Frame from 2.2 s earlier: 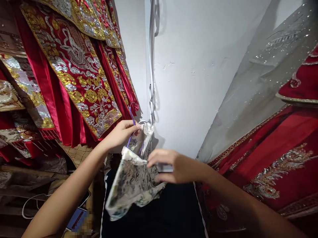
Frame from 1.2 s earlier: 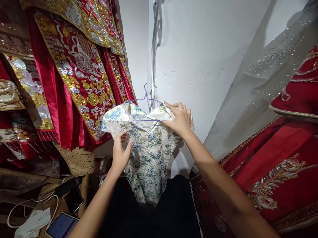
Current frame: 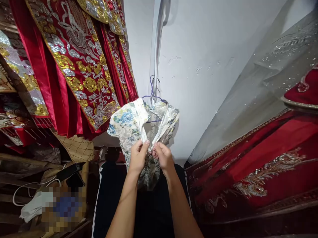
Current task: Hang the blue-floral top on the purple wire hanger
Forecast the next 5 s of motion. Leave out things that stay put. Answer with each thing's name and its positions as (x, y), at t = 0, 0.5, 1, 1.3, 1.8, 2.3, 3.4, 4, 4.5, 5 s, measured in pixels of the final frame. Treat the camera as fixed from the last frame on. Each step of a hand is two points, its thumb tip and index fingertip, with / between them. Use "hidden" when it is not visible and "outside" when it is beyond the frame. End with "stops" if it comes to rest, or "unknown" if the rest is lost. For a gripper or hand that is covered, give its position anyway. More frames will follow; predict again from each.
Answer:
blue-floral top: (147, 136) (151, 138) (153, 136) (150, 135) (148, 134) (147, 136) (151, 150) (147, 144) (157, 137) (150, 142)
purple wire hanger: (153, 106) (153, 106) (153, 106) (153, 106) (153, 106) (153, 106) (153, 106) (154, 106) (152, 99) (149, 99)
left hand: (149, 141)/(149, 149) (151, 154)/(149, 150) (154, 154)/(155, 153) (150, 153)/(151, 154) (153, 110)/(155, 108) unknown
right hand: (155, 143)/(154, 152) (151, 153)/(152, 161) (155, 140)/(154, 146) (156, 109)/(154, 113) (154, 112)/(152, 118) (153, 141)/(150, 146) (160, 118)/(158, 115) (164, 127)/(159, 122) (189, 105)/(185, 112) (184, 112)/(178, 119)

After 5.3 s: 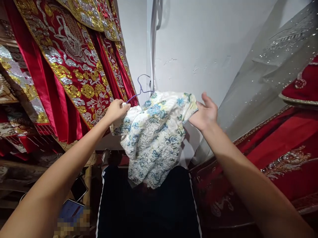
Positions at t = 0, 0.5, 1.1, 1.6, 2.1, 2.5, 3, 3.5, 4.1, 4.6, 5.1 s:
blue-floral top: (154, 136) (149, 172) (154, 139) (151, 145) (146, 143) (153, 142) (154, 139) (152, 142) (151, 149) (150, 170) (152, 170)
purple wire hanger: (142, 97) (142, 134) (166, 99) (153, 109) stops
left hand: (130, 106)/(125, 109) (153, 129)/(152, 124) (121, 124)/(133, 128) (135, 146)/(133, 142) (135, 153)/(132, 148) (152, 162)/(151, 159) (159, 159)/(160, 162) (147, 105)/(149, 107) (121, 146)/(122, 146) (153, 155)/(153, 144) (149, 166)/(146, 171)
right hand: (200, 94)/(182, 100) (149, 145)/(149, 121) (172, 114)/(183, 94) (161, 137)/(162, 115) (150, 153)/(150, 160) (150, 155)/(147, 162) (160, 111)/(155, 115) (158, 119)/(156, 125) (156, 158)/(154, 166) (156, 151)/(146, 151) (164, 142)/(162, 142)

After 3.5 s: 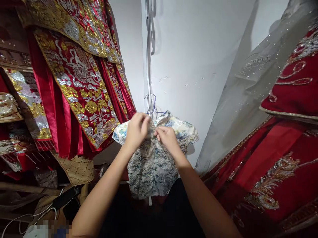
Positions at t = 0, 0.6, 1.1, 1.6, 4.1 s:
blue-floral top: (153, 153) (152, 161) (152, 184) (154, 184) (156, 155)
left hand: (147, 118)/(148, 120) (122, 159)/(122, 159) (154, 167)/(154, 155) (151, 180)/(148, 186) (125, 124)/(125, 126)
right hand: (157, 130)/(156, 137) (158, 170)/(156, 179) (157, 163)/(147, 163) (165, 153)/(163, 153) (190, 127)/(182, 129)

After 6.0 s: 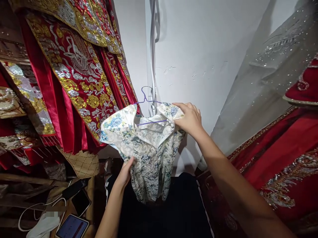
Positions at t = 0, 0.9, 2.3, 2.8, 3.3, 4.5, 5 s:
blue-floral top: (148, 149) (149, 152) (158, 149) (154, 148) (156, 149) (160, 159) (153, 182)
purple wire hanger: (147, 110) (153, 116) stops
left hand: (129, 155)/(132, 153) (138, 168)/(140, 161) (159, 177)/(160, 176) (166, 179)/(166, 182) (161, 164)/(161, 161) (126, 153)/(127, 153) (152, 152)/(156, 150)
right hand: (171, 116)/(172, 105) (162, 158)/(163, 158) (160, 171)/(160, 177) (162, 123)/(161, 126) (162, 116)/(161, 118) (176, 157)/(176, 163) (150, 165)/(147, 162)

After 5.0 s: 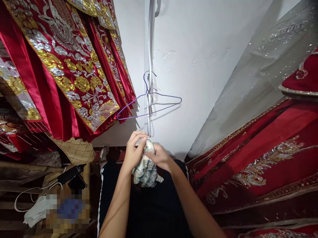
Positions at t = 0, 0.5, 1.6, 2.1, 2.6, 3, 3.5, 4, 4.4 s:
blue-floral top: (147, 168) (149, 146) (149, 147) (154, 136) (150, 141) (155, 129) (142, 176) (144, 139) (149, 139)
purple wire hanger: (149, 103) (149, 103) (153, 106) (145, 95) (148, 100) (137, 94) (134, 132) (158, 103) (152, 104)
left hand: (147, 140)/(151, 138) (129, 148)/(126, 154) (125, 110)/(130, 109) (118, 99)/(119, 103) (122, 108)/(123, 111) (128, 103)/(127, 106) (146, 116)/(149, 113) (125, 125)/(134, 128) (136, 141)/(133, 136)
right hand: (144, 153)/(142, 150) (160, 114)/(158, 111) (179, 126)/(177, 106) (181, 106)/(177, 115) (191, 110)/(178, 113) (194, 87)/(178, 93) (141, 139)/(140, 118) (170, 120)/(177, 104) (159, 128)/(156, 113)

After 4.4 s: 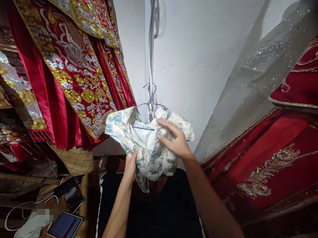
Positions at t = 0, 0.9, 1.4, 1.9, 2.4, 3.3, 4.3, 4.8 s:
blue-floral top: (150, 147) (148, 147) (155, 144) (154, 145) (154, 146) (154, 163) (150, 155) (156, 148)
purple wire hanger: (149, 112) (149, 112) (149, 112) (149, 112) (149, 112) (149, 112) (149, 112) (163, 111)
left hand: (137, 149)/(133, 144) (140, 165)/(133, 159) (158, 169)/(158, 173) (157, 151)/(157, 145) (133, 111)/(133, 112) (139, 144)/(140, 143) (125, 146)/(125, 149) (127, 130)/(126, 132)
right hand: (160, 136)/(157, 122) (159, 162)/(161, 171) (160, 149)/(157, 157) (161, 118)/(158, 124) (159, 134)/(157, 140) (165, 148)/(163, 153) (167, 128)/(166, 129) (183, 126)/(183, 127)

